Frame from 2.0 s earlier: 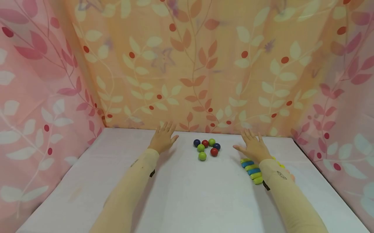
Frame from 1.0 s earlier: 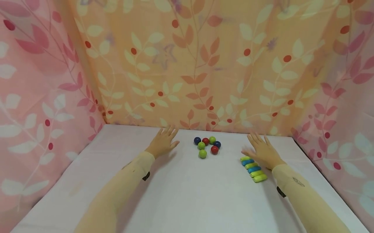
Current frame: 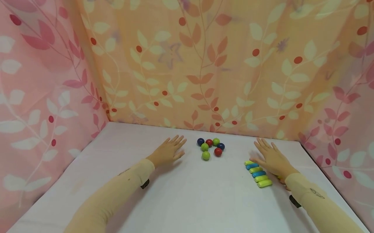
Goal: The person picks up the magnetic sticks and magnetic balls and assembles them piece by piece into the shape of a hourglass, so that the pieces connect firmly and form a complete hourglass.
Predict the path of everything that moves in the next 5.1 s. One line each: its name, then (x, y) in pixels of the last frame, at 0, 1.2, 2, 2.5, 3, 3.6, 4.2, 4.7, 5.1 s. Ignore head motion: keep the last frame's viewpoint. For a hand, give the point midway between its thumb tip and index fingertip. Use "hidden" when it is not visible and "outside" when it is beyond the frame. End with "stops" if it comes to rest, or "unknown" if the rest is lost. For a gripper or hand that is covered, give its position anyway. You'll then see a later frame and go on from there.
green magnetic ball: (206, 156) (206, 156) (206, 156) (206, 156) (206, 156) (200, 155) (195, 158) (194, 162) (196, 165)
pink curved magnetic stick: hidden (270, 162) (270, 162) (270, 162) (266, 160) (264, 157) (227, 167) (211, 170) (208, 171)
left hand: (184, 147) (193, 154) (203, 155) (206, 155) (207, 155) (200, 155) (194, 157) (192, 160) (194, 162)
right hand: (254, 151) (270, 159) (273, 158) (271, 158) (267, 158) (261, 157) (225, 168) (209, 171) (205, 173)

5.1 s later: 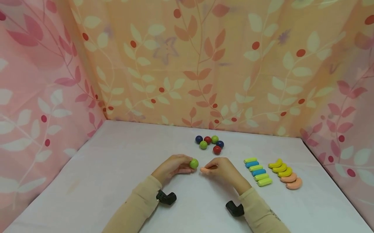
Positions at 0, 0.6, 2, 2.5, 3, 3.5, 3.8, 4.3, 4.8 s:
green magnetic ball: (194, 164) (196, 163) (191, 158) (189, 157) stops
pink curved magnetic stick: (206, 170) (204, 169) (201, 168) (199, 168) stops
red magnetic ball: (217, 150) (217, 150) (217, 150) (217, 150) (217, 150) (216, 150) (212, 152) (210, 153) (211, 167)
right hand: (203, 172) (203, 170) (202, 170) (216, 157) (219, 150) (216, 151) (213, 152) (209, 153) (210, 168)

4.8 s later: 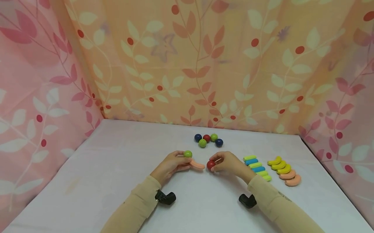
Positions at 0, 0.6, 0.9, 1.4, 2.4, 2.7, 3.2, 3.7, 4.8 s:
red magnetic ball: (211, 166) (209, 169) (207, 170) stops
right hand: (209, 166) (207, 171) (205, 170) (216, 164) (253, 155) (261, 154) (273, 153) (282, 155) (276, 157)

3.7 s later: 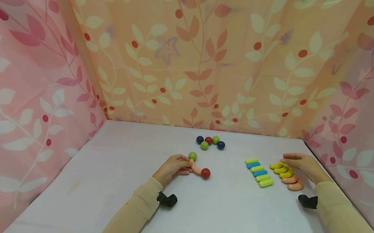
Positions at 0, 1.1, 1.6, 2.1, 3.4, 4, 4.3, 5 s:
pink curved magnetic stick: (195, 168) (195, 168) (195, 168) (195, 168) (195, 168) (194, 167) (193, 165) (191, 162)
red magnetic ball: (206, 173) (206, 173) (206, 173) (206, 173) (206, 173) (206, 173) (203, 172) (198, 171)
yellow curved magnetic stick: (276, 166) (274, 164) (270, 161) (268, 159) (222, 173) (217, 175) (214, 176) (210, 177)
right hand: (285, 159) (279, 160) (274, 158) (272, 160) (223, 174) (218, 176) (216, 176) (212, 180)

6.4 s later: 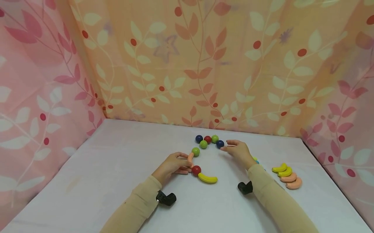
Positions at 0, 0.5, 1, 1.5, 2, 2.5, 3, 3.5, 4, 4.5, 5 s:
dark blue magnetic ball: (220, 144) (220, 144) (220, 145) (222, 163) (222, 174) (223, 174) (223, 174) (221, 177) (220, 178) stops
left hand: (190, 161) (190, 161) (190, 162) (190, 161) (190, 162) (193, 157) (208, 180) (205, 182) (205, 173) (192, 160) (193, 160)
right hand: (224, 144) (221, 142) (219, 145) (221, 164) (220, 175) (221, 175) (222, 174) (220, 177) (218, 178) stops

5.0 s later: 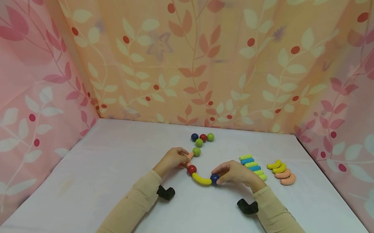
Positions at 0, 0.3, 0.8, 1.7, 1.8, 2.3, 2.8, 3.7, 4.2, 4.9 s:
yellow curved magnetic stick: (275, 166) (275, 166) (275, 166) (275, 166) (275, 166) (275, 166) (275, 166) (271, 163) (271, 158) (241, 164)
right hand: (213, 179) (213, 180) (218, 172) (271, 153) (275, 153) (284, 156) (281, 160) (274, 159) (272, 152) (243, 157)

